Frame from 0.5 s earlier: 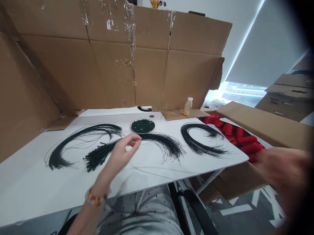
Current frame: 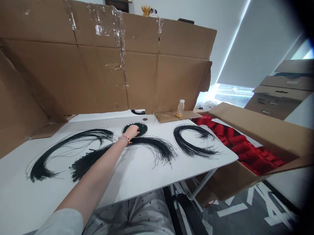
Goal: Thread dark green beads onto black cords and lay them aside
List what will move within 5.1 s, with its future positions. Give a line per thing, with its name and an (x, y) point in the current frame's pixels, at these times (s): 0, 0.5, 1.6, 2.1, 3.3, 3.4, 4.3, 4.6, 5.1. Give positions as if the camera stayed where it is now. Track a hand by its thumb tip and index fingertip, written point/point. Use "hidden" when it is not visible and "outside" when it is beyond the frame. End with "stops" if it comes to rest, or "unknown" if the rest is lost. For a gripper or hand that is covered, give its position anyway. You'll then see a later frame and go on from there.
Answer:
black cord: hidden (266, 157) (194, 160) (144, 169) (138, 187) (138, 187) (139, 190) (140, 189) (140, 187)
dark green bead: hidden hidden hidden (131, 168) (131, 183) (131, 183) (132, 185) (133, 186) (135, 185)
left hand: (142, 132)/(141, 129) (141, 128)/(140, 127) (127, 165)/(128, 165) (132, 167)/(136, 165) (131, 186)/(129, 185) (130, 187)/(129, 185) (136, 190)/(129, 185) (137, 191)/(131, 186) (138, 188)/(133, 185)

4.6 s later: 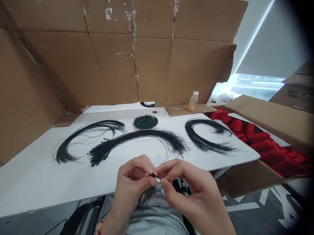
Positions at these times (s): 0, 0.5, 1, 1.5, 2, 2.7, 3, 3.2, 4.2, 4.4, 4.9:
black cord: (159, 178) (160, 177) (159, 176) (159, 173) (158, 168) (156, 171) (156, 171) (156, 171) (158, 172) (156, 173) (156, 176)
dark green bead: (153, 175) (154, 174) (154, 173) (155, 171) (160, 168) (158, 172) (158, 172) (157, 172) (156, 171) (155, 171) (154, 175)
dark green bead: hidden hidden hidden hidden (150, 166) (152, 168) (151, 169) (151, 169) (151, 169) (151, 169) (150, 173)
left hand: (157, 180)/(150, 174) (158, 178)/(152, 174) (157, 176)/(152, 174) (159, 175)/(154, 174) (150, 165)/(148, 159) (152, 167)/(146, 158) (154, 167)/(147, 160) (156, 169)/(147, 161) (155, 168)/(146, 163) (154, 169)/(145, 159) (153, 172)/(145, 156)
right hand: (163, 183)/(167, 190) (162, 180)/(166, 188) (162, 181)/(164, 187) (162, 176)/(163, 181) (161, 169)/(165, 177) (161, 176)/(166, 185) (160, 177)/(165, 186) (161, 176)/(166, 185) (159, 175)/(166, 184) (157, 176)/(164, 184) (158, 180)/(163, 188)

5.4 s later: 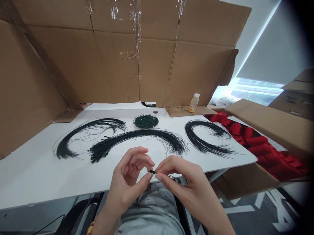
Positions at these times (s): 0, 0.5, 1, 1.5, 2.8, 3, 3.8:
black cord: (156, 173) (159, 168) (157, 169) (166, 152) (155, 159) (155, 161) (157, 162)
dark green bead: hidden hidden hidden (142, 157) (150, 159) (151, 159) (152, 160)
left hand: (154, 170)/(147, 152) (152, 168)/(152, 171) (151, 167)/(152, 175) (141, 158)/(144, 158) (149, 157)/(151, 157) (151, 159)/(151, 159) (153, 160)/(153, 159)
right hand: (158, 173)/(159, 180) (158, 169)/(162, 176) (162, 172)/(163, 174) (170, 153)/(172, 158) (156, 159)/(159, 164) (157, 163)/(160, 167) (158, 164)/(161, 169)

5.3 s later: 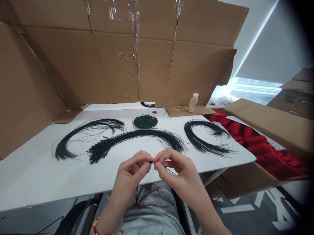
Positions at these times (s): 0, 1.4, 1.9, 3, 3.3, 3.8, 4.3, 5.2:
black cord: (156, 163) (155, 162) (154, 166) (158, 173) stops
dark green bead: (151, 162) (154, 162) (153, 165) (154, 173) stops
dark green bead: hidden hidden (149, 163) (151, 171) stops
left hand: (151, 162)/(154, 162) (151, 162)/(148, 153) (149, 161)/(147, 159) (150, 169)/(149, 169) (151, 171)/(150, 167) (152, 168)/(149, 168) (148, 168)/(151, 167) (147, 171)/(151, 169)
right hand: (157, 165)/(160, 170) (155, 163)/(158, 171) (154, 167)/(159, 173) (157, 176)/(159, 179) (157, 175)/(160, 177) (157, 177)/(161, 179) stops

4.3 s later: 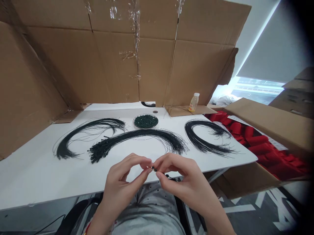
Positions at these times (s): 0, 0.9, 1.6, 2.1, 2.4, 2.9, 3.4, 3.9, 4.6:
black cord: (158, 170) (157, 172) (157, 170) (157, 170) (157, 171) (158, 171) (156, 168) (153, 161) (156, 158)
dark green bead: (156, 170) (155, 172) (154, 169) (155, 168) (155, 170) (156, 171) (154, 168) (152, 163) (149, 157)
dark green bead: (153, 168) (152, 170) (151, 168) (152, 168) (152, 169) (153, 169) (152, 166) (149, 162) (147, 157)
left hand: (149, 168)/(153, 166) (148, 170)/(152, 168) (147, 168)/(151, 165) (148, 168)/(150, 164) (149, 168)/(151, 166) (149, 169)/(152, 166) (149, 166)/(149, 165) (147, 162)/(147, 170) (142, 159)/(140, 162)
right hand: (159, 176)/(161, 178) (159, 176)/(163, 179) (156, 173)/(155, 174) (158, 174)/(157, 175) (158, 176)/(158, 178) (158, 176)/(161, 178) (154, 171)/(156, 175) (153, 164)/(157, 168) (156, 155)/(161, 163)

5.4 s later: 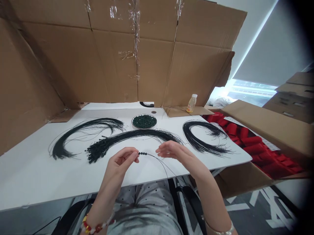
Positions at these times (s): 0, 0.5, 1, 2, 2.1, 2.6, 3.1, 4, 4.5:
black cord: (157, 159) (169, 148) (187, 142) (170, 150) (168, 153) (166, 158) (164, 160) stops
dark green bead: (146, 154) (166, 148) (167, 148) (168, 150) (169, 154) hidden hidden hidden hidden
dark green bead: (143, 153) (163, 148) (164, 148) (166, 150) (167, 153) hidden hidden hidden hidden
dark green bead: (141, 153) (161, 148) (162, 148) (163, 149) (164, 152) hidden hidden hidden hidden
dark green bead: (139, 153) (159, 147) (160, 147) (161, 148) (162, 152) hidden hidden hidden hidden
left hand: (138, 152)/(138, 154) (135, 139)/(136, 138) (147, 124)/(147, 121) (158, 149)/(156, 149) (160, 151)/(158, 153) (157, 156)/(154, 152) (156, 157)/(155, 156) stops
right hand: (168, 141)/(160, 150) (171, 148)/(172, 154) (188, 140)/(189, 148) (169, 151)/(169, 151) (165, 156)/(164, 150) (168, 160)/(169, 161) (163, 162)/(167, 167) stops

